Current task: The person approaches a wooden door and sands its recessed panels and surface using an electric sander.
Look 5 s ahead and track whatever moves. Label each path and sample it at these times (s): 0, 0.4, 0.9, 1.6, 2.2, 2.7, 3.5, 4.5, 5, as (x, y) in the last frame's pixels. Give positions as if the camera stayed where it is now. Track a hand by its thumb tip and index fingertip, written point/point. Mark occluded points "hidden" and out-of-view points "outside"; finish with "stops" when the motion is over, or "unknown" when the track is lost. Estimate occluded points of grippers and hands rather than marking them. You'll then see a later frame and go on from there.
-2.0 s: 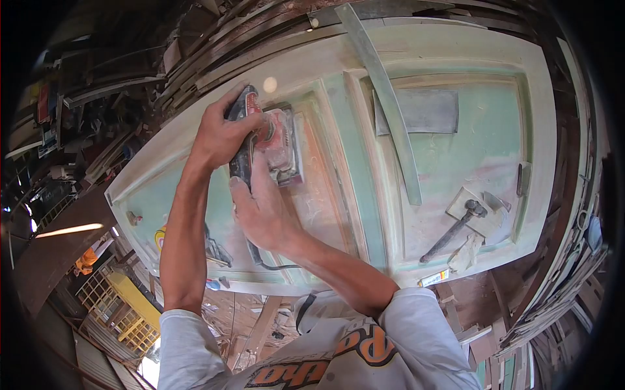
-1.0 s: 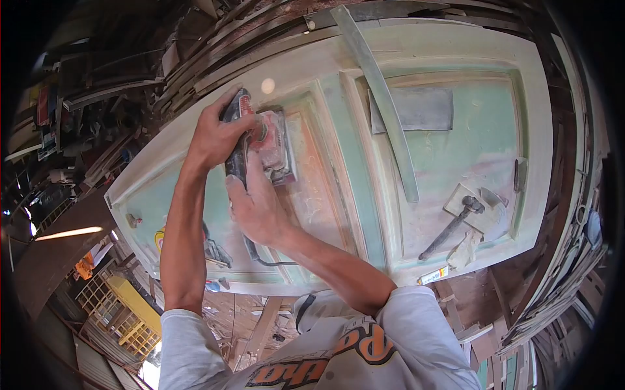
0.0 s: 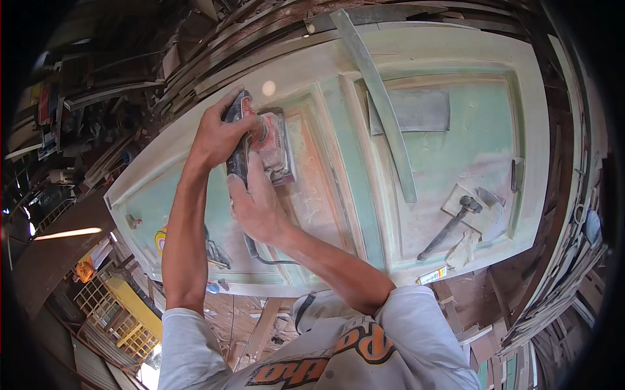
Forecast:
red and black electric sander: (257, 145) (274, 140) (256, 145) (276, 137) (278, 139) (279, 136) (269, 141) (259, 152) (307, 260)
left hand: (255, 120)/(244, 91) (275, 110)/(264, 81) (253, 118)/(242, 91) (282, 111)/(263, 84) (284, 113)/(262, 84) (286, 108)/(267, 83) (271, 113)/(252, 87) (253, 124)/(240, 97) (333, 272)/(273, 226)
right hand: (230, 177)/(236, 159) (249, 171)/(254, 154) (231, 178)/(238, 155) (256, 169)/(256, 158) (258, 174)/(259, 158) (259, 167)/(260, 149) (251, 174)/(253, 154) (240, 186)/(244, 163) (311, 304)/(314, 269)

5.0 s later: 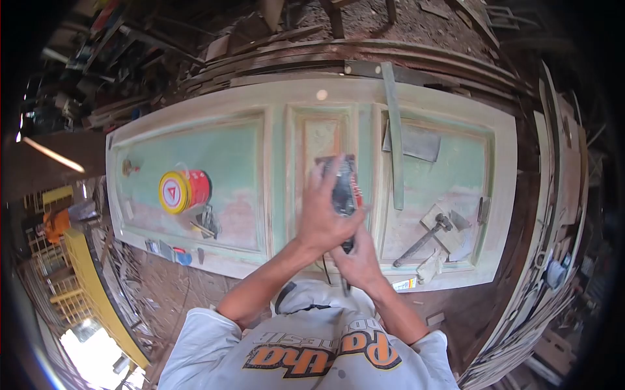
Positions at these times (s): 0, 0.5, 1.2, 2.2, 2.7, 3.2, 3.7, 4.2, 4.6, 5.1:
red and black electric sander: (342, 193) (396, 266) (397, 302) (422, 302) (417, 298) (388, 287) (319, 239) (318, 234) (305, 212) (304, 197)
left hand: (361, 202)/(336, 153) (311, 249)/(299, 229) (319, 255)/(307, 233) (329, 222)/(338, 193) (316, 252)/(333, 242) (323, 250)/(326, 226) (278, 253)/(269, 233) (278, 264)/(276, 248) (278, 254)/(276, 238) (269, 235)/(266, 219)
right hand: (327, 242)/(335, 214) (378, 299)/(386, 291) (384, 329)/(391, 322) (407, 327)/(414, 326) (402, 324)/(409, 323) (375, 314)/(382, 310) (311, 262)/(317, 256) (307, 256)/(324, 244) (300, 225)/(329, 204) (296, 205)/(315, 179)

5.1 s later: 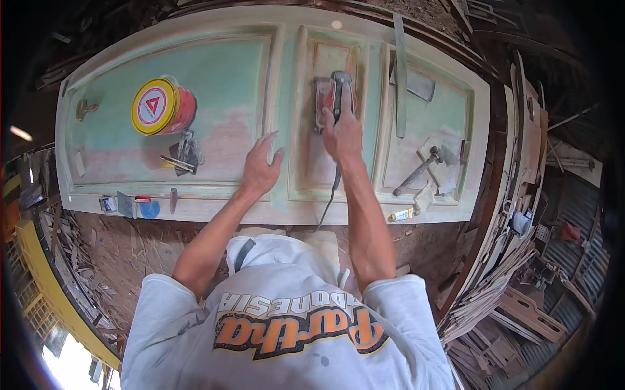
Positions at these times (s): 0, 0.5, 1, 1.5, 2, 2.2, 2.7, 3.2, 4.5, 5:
red and black electric sander: (335, 102) (334, 124) (337, 59) (332, 75) (331, 88) (331, 100) (332, 65) (341, 72) (347, 60) (351, 60)
left hand: (282, 150)/(277, 132) (277, 162)/(272, 141) (282, 165)/(277, 140) (282, 165)/(278, 140) unknown
right hand: (326, 110)/(348, 85) (326, 138)/(351, 112) (330, 62)/(353, 41) (325, 84)/(349, 62) (326, 98)/(349, 76) (326, 114)/(349, 89) (326, 71)/(350, 50) (332, 83)/(350, 62) (337, 62)/(368, 51) (341, 64)/(368, 51)

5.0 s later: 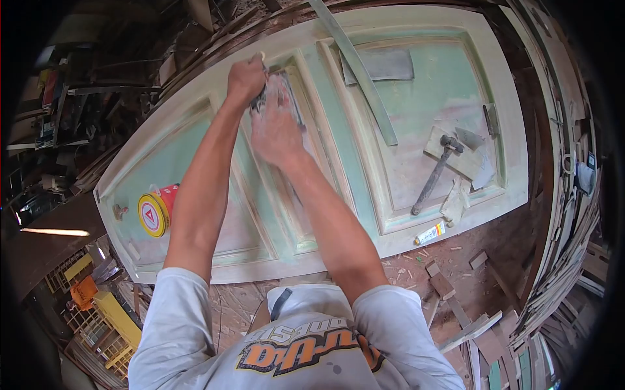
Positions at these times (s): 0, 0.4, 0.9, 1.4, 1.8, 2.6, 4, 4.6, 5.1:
red and black electric sander: (273, 97) (287, 142) (275, 94) (295, 175) (285, 172) (301, 200) (290, 171) (308, 189) (298, 173)
left hand: (261, 54)/(263, 74) (270, 104)/(270, 112) (264, 50)/(262, 67) (280, 139)/(281, 153) (267, 133)/(272, 149) (284, 164)/(288, 179) (273, 131)/(276, 139) (295, 150)/(295, 161) (289, 137)/(299, 152)
right hand: (255, 116)/(278, 79) (268, 167)/(292, 127) (254, 110)/(282, 74) (278, 205)/(303, 166) (271, 205)/(293, 165) (285, 236)/(307, 198) (271, 197)/(298, 158) (291, 218)/(320, 180) (284, 202)/(306, 168)

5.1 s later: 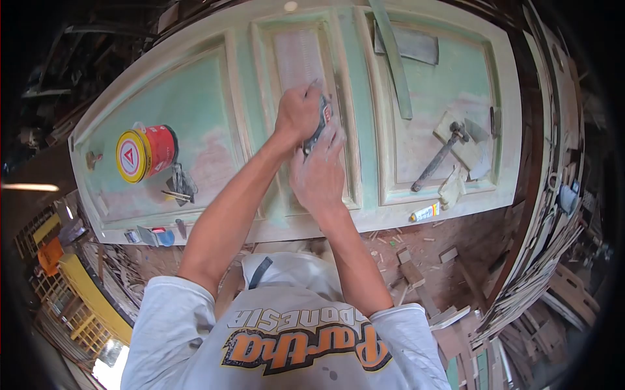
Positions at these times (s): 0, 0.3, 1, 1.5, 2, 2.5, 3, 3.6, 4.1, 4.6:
red and black electric sander: (320, 121) (309, 71) (283, 105) (273, 61) (271, 58) (276, 52) (279, 57) (274, 105) (285, 131) (286, 71)
left hand: (319, 82)/(322, 101) (314, 35)/(322, 50) (220, 127)/(213, 115) (236, 154)/(222, 134) stops
right hand: (298, 150)/(332, 116) (289, 90)/(321, 51) (275, 106)/(289, 72) (260, 53)/(274, 15) (256, 51)/(266, 11) (261, 45)/(276, 7) (267, 49)/(284, 9) (269, 108)/(278, 63) (284, 134)/(291, 92) (275, 66)/(293, 27)

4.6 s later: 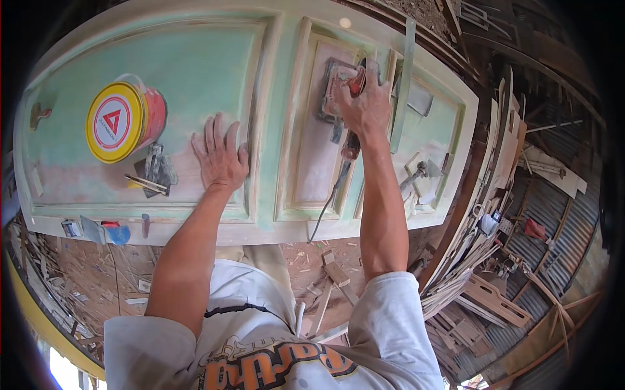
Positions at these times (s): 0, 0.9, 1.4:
red and black electric sander: (346, 94) (347, 103) (345, 80)
right hand: (340, 85)/(370, 59) (341, 99)/(370, 73) (339, 69)/(368, 47)

